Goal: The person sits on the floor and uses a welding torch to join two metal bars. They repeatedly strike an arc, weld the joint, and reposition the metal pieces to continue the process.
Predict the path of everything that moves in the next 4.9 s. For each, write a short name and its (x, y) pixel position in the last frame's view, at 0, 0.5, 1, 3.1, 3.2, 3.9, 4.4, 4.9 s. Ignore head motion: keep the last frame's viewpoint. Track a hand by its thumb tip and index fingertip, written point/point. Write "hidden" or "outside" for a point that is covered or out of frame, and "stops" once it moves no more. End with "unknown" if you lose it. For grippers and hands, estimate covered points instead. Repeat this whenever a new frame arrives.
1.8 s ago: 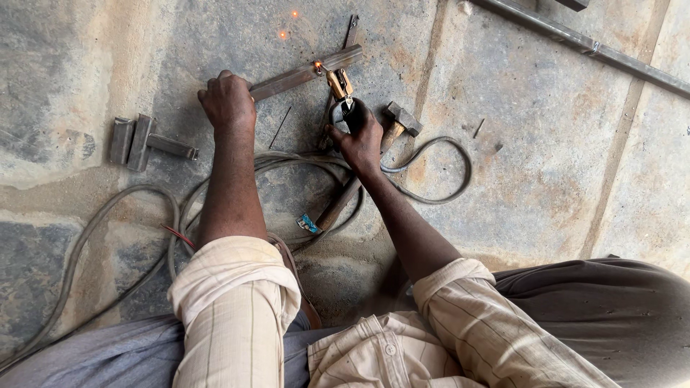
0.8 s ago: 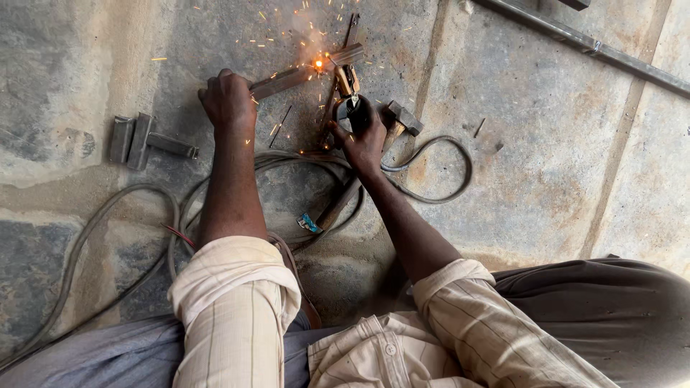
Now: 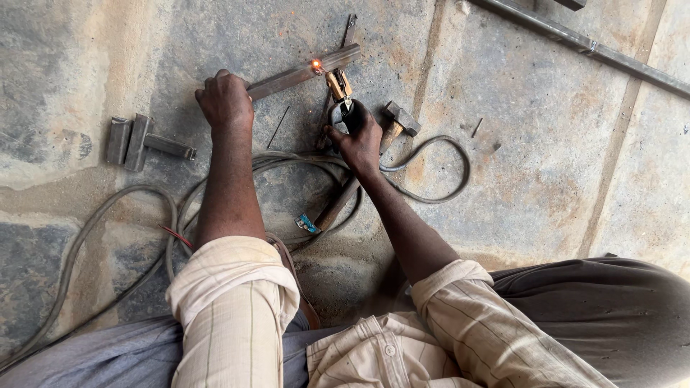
right hand: (327, 129)/(350, 101) (328, 131)/(349, 105) (327, 131)/(352, 105) (340, 122)/(356, 106) stops

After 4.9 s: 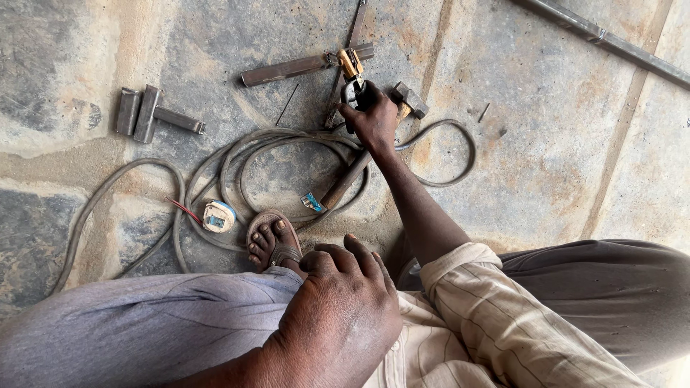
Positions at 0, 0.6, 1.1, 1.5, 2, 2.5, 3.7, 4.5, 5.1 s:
left hand: (364, 301)/(354, 255) (365, 294)/(358, 250) (363, 290)/(355, 246) (362, 293)/(361, 252) (361, 292)/(353, 252) (361, 289)/(352, 251) (359, 285)/(351, 249) (360, 289)/(350, 253) (355, 282)/(349, 243)
right hand: (344, 107)/(359, 88) (343, 106)/(358, 87) (344, 109)/(354, 103) (345, 108)/(358, 94) (342, 112)/(360, 93) (343, 112)/(363, 91) (343, 116)/(360, 88) (341, 112)/(364, 86) (341, 110)/(354, 101)

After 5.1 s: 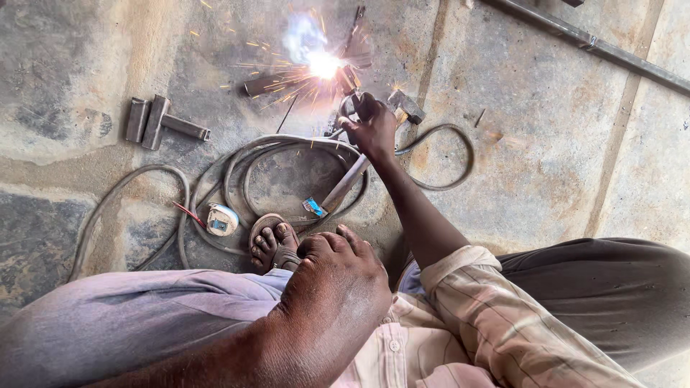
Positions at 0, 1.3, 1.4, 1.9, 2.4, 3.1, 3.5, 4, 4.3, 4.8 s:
right hand: (341, 118)/(353, 108) (341, 117)/(353, 98) (341, 115)/(357, 93) (343, 111)/(351, 98) (338, 110)/(354, 90) (344, 107)/(367, 81) (342, 109)/(358, 86) (341, 110)/(354, 94) stops

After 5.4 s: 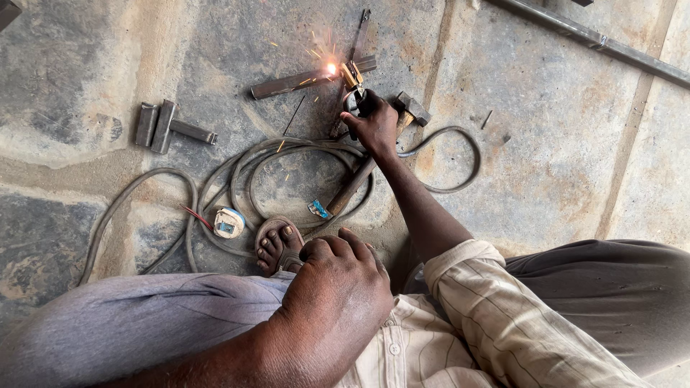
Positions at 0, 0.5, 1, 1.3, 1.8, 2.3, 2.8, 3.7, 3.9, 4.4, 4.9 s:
welding electrode holder with brass jaws: (358, 92) (358, 93) (356, 97) (356, 97) (362, 93) (358, 95) (356, 96) (361, 93) (368, 84) (394, 74) (390, 77)
thin welding rod: (294, 115) (294, 115) (294, 115) (294, 115) (294, 115) (294, 115) (294, 115) (294, 115) (294, 115) (294, 115) (277, 85)
left hand: (360, 287)/(350, 253) (361, 287)/(350, 256) (359, 289)/(351, 253) (360, 291)/(352, 255) (358, 287)/(350, 253) (359, 291)/(352, 253) (359, 291)/(352, 253) (344, 292)/(335, 268) (327, 274)/(323, 260) (251, 73)/(243, 73) (267, 104)/(260, 105)
right hand: (342, 113)/(353, 96) (346, 118)/(358, 103) (344, 119)/(356, 103) (344, 120)/(358, 102) (348, 115)/(359, 105) (346, 117)/(359, 101) (343, 116)/(358, 99) (346, 114)/(353, 101) (352, 101)/(362, 94) (378, 85)/(385, 85) (376, 87)/(382, 87)

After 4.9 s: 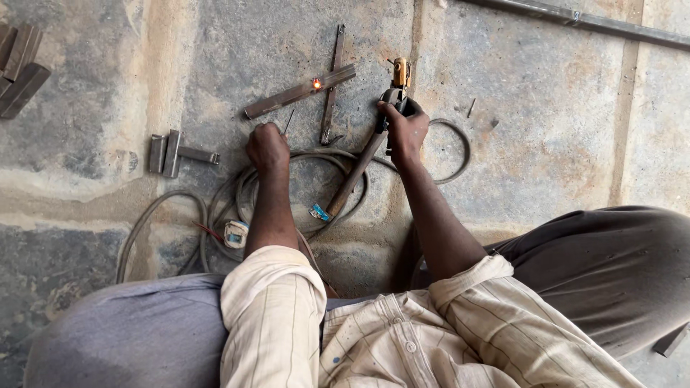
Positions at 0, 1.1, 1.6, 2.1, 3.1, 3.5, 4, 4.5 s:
welding electrode holder with brass jaws: (397, 94) (396, 104) (383, 92) (371, 90) (351, 100) stops
thin welding rod: (288, 124) (301, 124) (312, 117) (315, 102) (323, 102) stops
left hand: (282, 136)/(277, 138) (297, 122)/(294, 123) (311, 123)/(308, 121) (312, 117)/(310, 116) (325, 115)/(325, 119) stops
right hand: (384, 106)/(391, 104) (384, 118)/(394, 115) (369, 110)/(390, 98) (357, 112)/(368, 111) (342, 125)/(362, 101) (343, 126)/(363, 100) (343, 128)/(362, 102) (343, 126)/(353, 105)

